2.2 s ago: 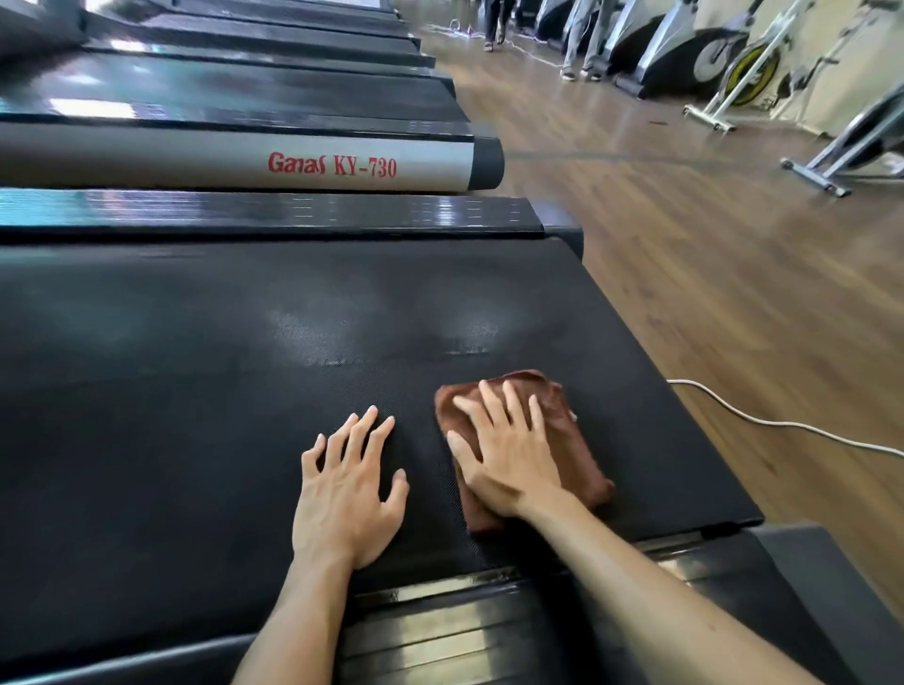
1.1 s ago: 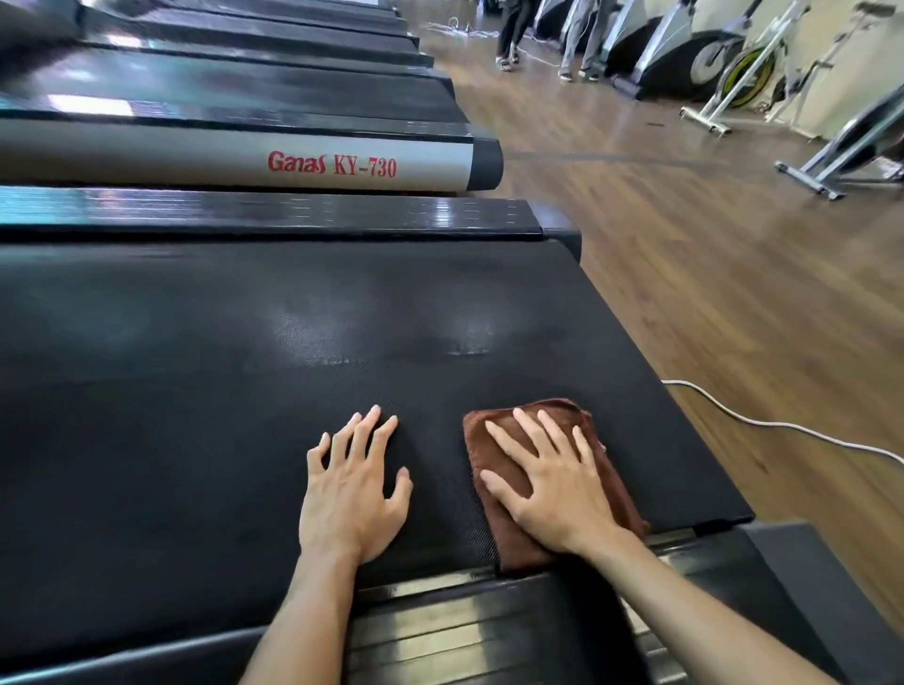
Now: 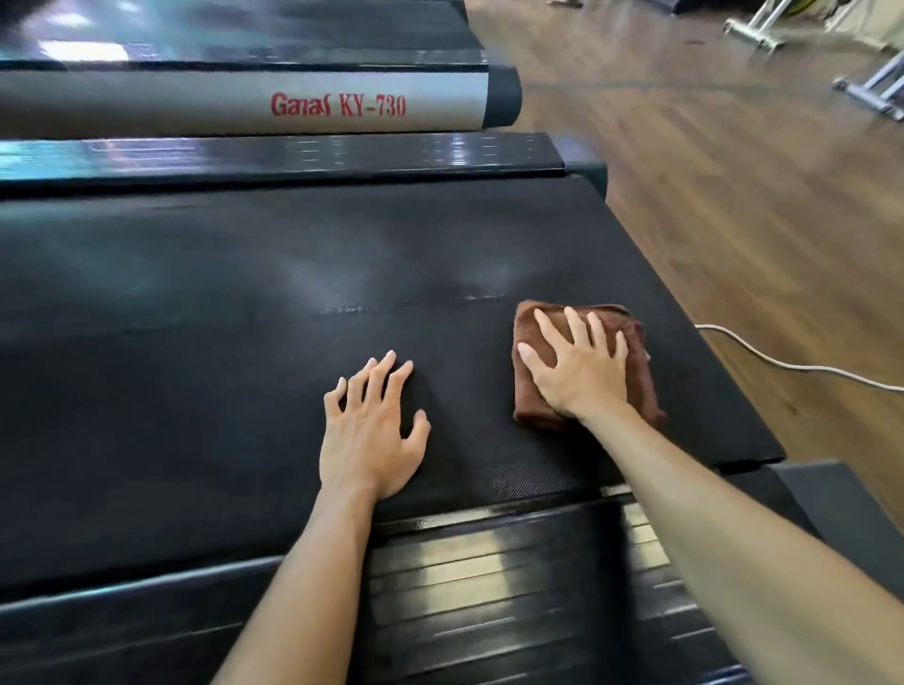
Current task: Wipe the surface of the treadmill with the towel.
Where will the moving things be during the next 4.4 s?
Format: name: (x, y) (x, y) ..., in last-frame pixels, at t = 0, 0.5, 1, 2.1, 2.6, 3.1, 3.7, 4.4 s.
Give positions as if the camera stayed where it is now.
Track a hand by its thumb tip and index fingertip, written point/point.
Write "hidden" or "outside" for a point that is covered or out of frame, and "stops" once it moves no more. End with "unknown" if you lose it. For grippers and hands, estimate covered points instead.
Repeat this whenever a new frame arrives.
brown folded towel: (583, 366) (573, 374) (569, 389) (571, 401) (578, 380) (564, 374) (592, 423) (612, 360)
right hand: (525, 348)/(540, 314) (513, 356)/(525, 323) (511, 380)/(515, 337) (511, 382)/(524, 342) (521, 359)/(538, 326) (506, 355)/(523, 321) (538, 411)/(536, 365) (560, 332)/(582, 306)

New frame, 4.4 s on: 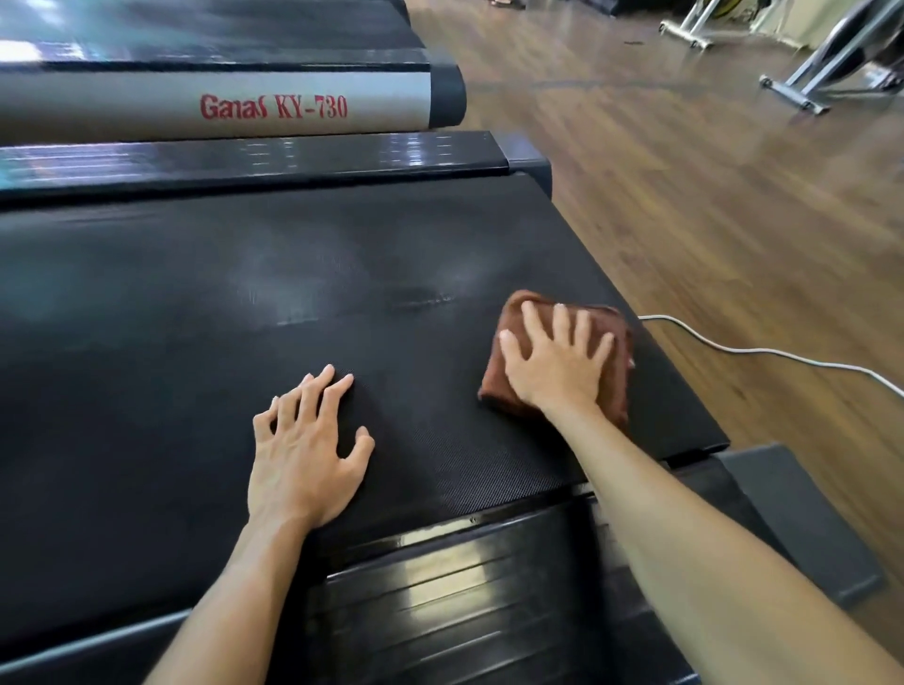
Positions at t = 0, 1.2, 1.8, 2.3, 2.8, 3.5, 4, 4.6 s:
brown folded towel: (559, 359) (625, 378) (628, 348) (634, 359) (599, 341) (498, 319) (494, 294) (447, 274)
left hand: (361, 430)/(345, 381) (362, 429)/(345, 381) (362, 430)/(345, 379) (362, 429)/(346, 382) (361, 429)/(346, 381) (362, 429)/(348, 380) (335, 370)/(312, 330) (281, 330)/(254, 289)
right hand: (506, 334)/(528, 305) (570, 351)/(599, 325) (583, 317)/(611, 300) (602, 318)/(635, 312) (554, 313)/(585, 295) (443, 315)/(453, 284) (439, 286)/(457, 258) (396, 267)/(411, 242)

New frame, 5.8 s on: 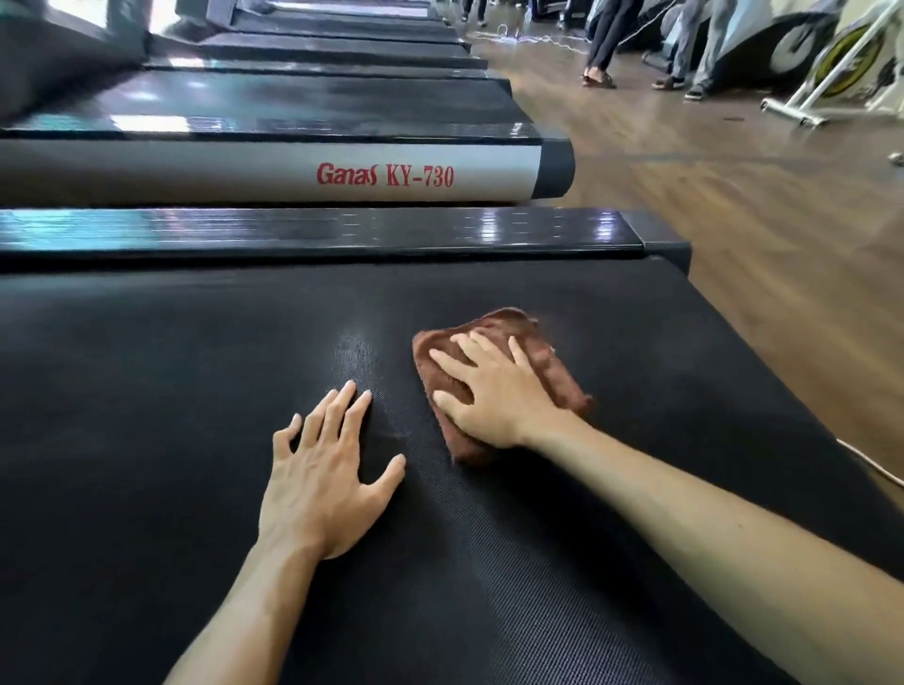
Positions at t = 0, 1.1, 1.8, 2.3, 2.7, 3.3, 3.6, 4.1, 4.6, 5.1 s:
brown folded towel: (494, 383) (477, 314) (441, 324) (589, 381) (586, 352) (669, 420) (670, 354) (657, 330) (606, 295) (610, 302)
left hand: (399, 452)/(367, 388) (398, 451)/(353, 379) (398, 451)/(353, 378) (399, 449)/(357, 380) (398, 451)/(356, 380) (411, 447)/(366, 380) (502, 414)/(460, 352) (496, 383)/(456, 328) stops
right hand: (440, 390)/(439, 346) (436, 306)/(448, 294) (392, 341)/(391, 309) (536, 397)/(535, 351) (525, 358)/(533, 322) (600, 436)/(596, 382) (603, 355)/(609, 323) (599, 335)/(605, 306) (556, 301)/(561, 278) (556, 305)/(562, 282)

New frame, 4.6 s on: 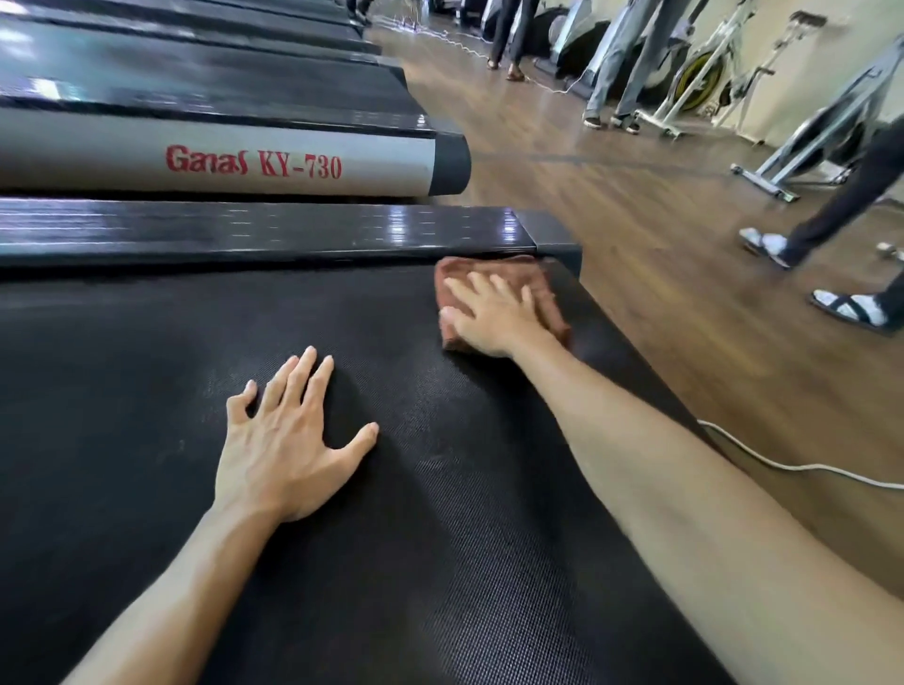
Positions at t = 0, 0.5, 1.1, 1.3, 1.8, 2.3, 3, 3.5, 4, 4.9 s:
brown folded towel: (499, 304) (502, 312) (431, 337) (409, 357) (396, 363) (361, 346) (177, 416) (349, 464) (335, 478) (409, 392)
left hand: (373, 420)/(328, 353) (372, 419)/(327, 353) (374, 412)/(315, 342) (369, 409)/(315, 335) (354, 406)/(321, 341) (422, 341)/(403, 297) (233, 389)/(224, 342) (343, 449)/(312, 387) (243, 495)/(225, 405) (197, 478)/(170, 407)
right hand: (448, 311)/(454, 283) (447, 316)/(455, 288) (373, 342)/(376, 308) (380, 342)/(370, 305) (470, 364)/(464, 342) (471, 359)/(472, 333) (470, 358)/(469, 328) (397, 380)/(393, 337) (300, 449)/(292, 386) (328, 396)/(372, 338)

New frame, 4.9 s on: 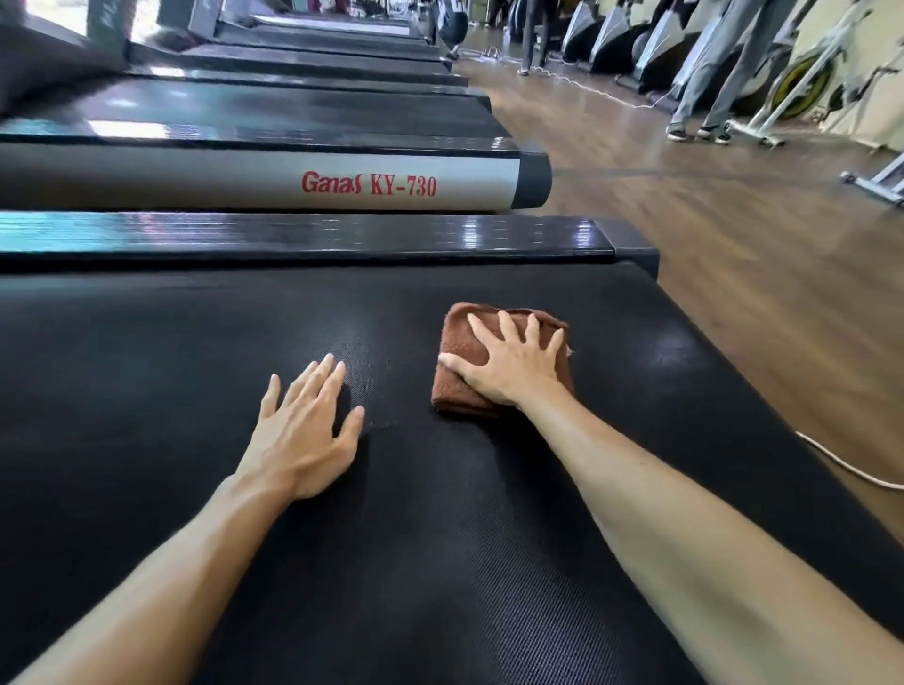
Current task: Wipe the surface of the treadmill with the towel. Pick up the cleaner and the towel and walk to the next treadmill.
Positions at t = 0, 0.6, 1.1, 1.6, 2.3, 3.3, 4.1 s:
brown folded towel: (503, 360) (451, 308) (458, 317) (384, 357) (182, 557) hidden hidden
left hand: (355, 402)/(336, 353) (257, 407)/(243, 355) (254, 406)/(244, 356) (252, 406)/(230, 353) (16, 532)/(3, 464) unknown
right hand: (442, 357)/(472, 318) (402, 293)/(436, 273) (407, 307)/(434, 282) (322, 358)/(344, 323) (42, 614)/(106, 494) unknown

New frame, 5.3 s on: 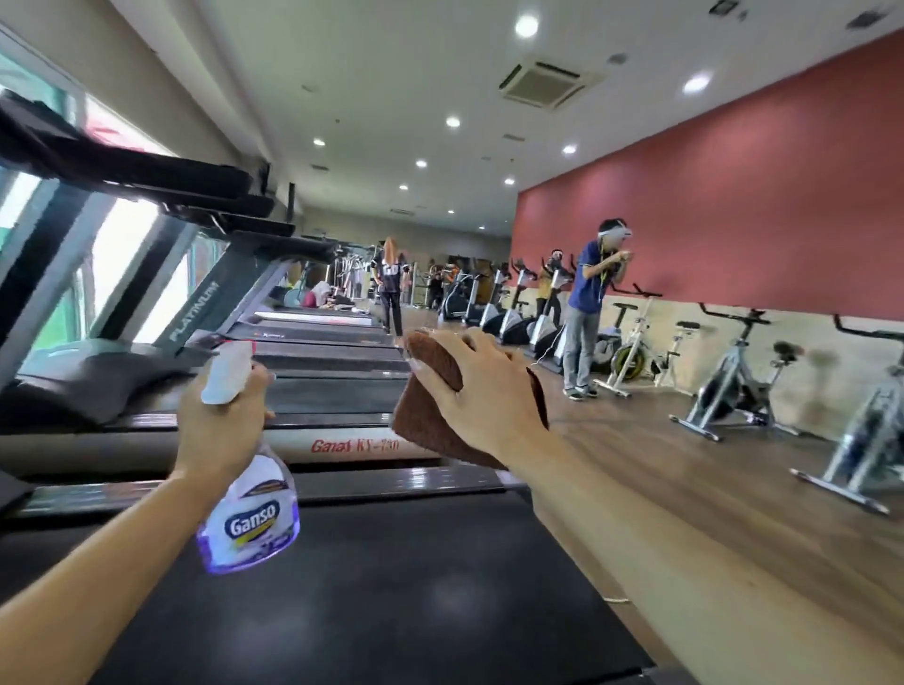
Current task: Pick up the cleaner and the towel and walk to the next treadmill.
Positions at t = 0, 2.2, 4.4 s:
brown folded towel: (466, 400) outside (544, 224)
purple cleaner spray bottle: (244, 473) (823, 147) (534, 221)
left hand: (261, 374)/(261, 373) (836, 102)/(832, 116) (517, 210)/(516, 212)
right hand: (417, 358)/(427, 337) outside (537, 216)/(531, 216)

